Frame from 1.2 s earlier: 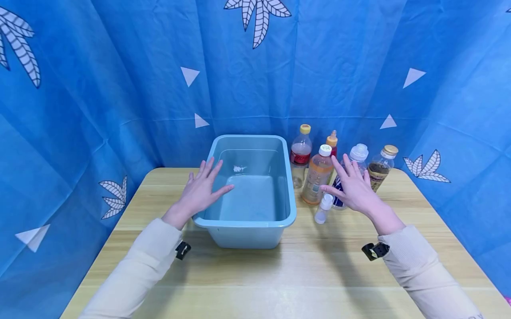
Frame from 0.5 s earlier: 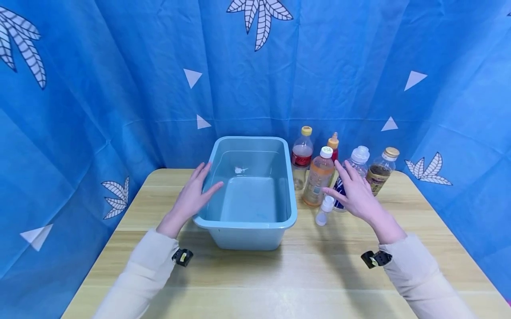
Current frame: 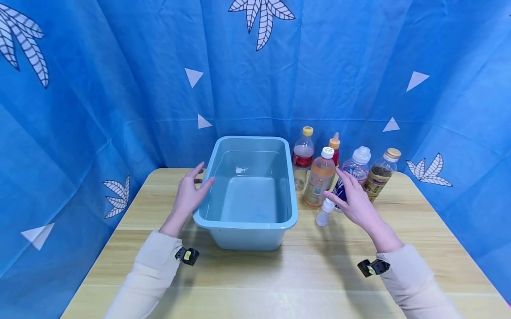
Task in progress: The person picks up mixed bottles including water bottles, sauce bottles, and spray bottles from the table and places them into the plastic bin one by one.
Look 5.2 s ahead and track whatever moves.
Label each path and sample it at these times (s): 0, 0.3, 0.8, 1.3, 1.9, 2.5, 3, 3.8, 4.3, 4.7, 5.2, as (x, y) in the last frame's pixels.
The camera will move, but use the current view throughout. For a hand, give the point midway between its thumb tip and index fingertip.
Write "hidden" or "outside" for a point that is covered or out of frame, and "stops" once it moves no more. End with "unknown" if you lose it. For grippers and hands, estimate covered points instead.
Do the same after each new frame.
small clear bottle with white cap: (325, 212) (325, 212) (325, 212) (325, 212) (325, 211) (324, 211) (325, 211) (323, 210) (319, 205) (314, 198) (309, 190)
right hand: (329, 181) (329, 185) (329, 193) (328, 196) (327, 199) (327, 199) (328, 200) (327, 198) (323, 193) (319, 186) (312, 174)

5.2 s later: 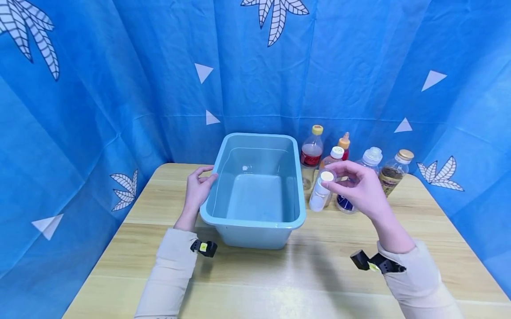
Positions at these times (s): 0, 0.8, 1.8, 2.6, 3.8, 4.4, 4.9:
small clear bottle with white cap: (321, 192) (311, 175) (280, 151) (261, 148) (249, 155) (246, 162) (243, 170)
right hand: (323, 176) (311, 156) (277, 130) (257, 128) (244, 140) (241, 149) (238, 157)

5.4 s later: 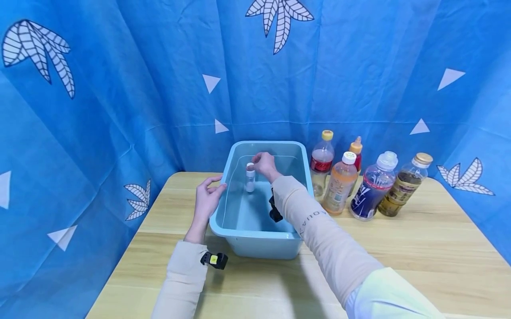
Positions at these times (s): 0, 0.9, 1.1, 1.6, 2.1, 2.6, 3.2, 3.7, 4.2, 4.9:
right hand: (246, 165) (248, 168) (247, 168) (247, 168) (246, 163) (246, 155) (249, 144) (253, 134) (262, 130) (282, 139)

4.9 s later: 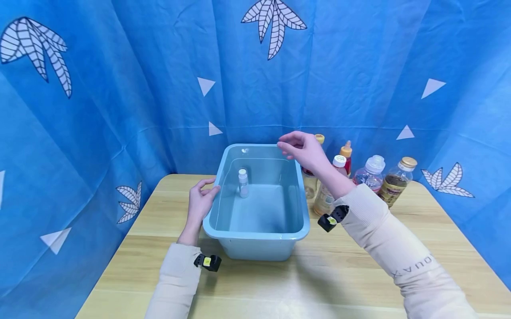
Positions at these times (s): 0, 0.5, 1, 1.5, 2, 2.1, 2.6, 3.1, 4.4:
right hand: (276, 142) (293, 151) (315, 153) (333, 153) (339, 154) (340, 155) (337, 157) (337, 158) (339, 161)

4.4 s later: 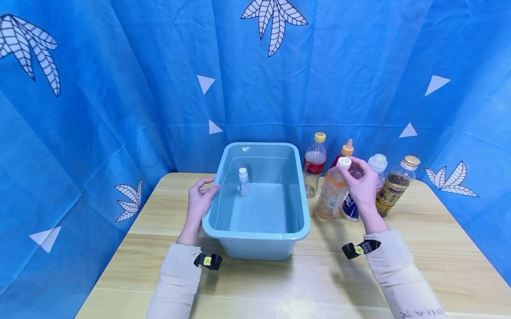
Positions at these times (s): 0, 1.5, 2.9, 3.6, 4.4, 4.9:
orange drink bottle with white cap: (333, 190) (334, 168) (301, 138) (285, 137) (273, 148) (268, 156)
right hand: (341, 161) (346, 133) (312, 96) (287, 98) (272, 114) (267, 126)

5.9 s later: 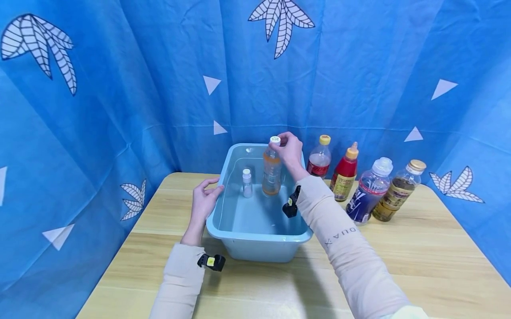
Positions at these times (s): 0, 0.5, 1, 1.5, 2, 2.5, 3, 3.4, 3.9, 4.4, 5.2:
right hand: (272, 141) (273, 144) (273, 144) (273, 144) (274, 141) (274, 136) (278, 127) (283, 127) (297, 133) (310, 149) (333, 170)

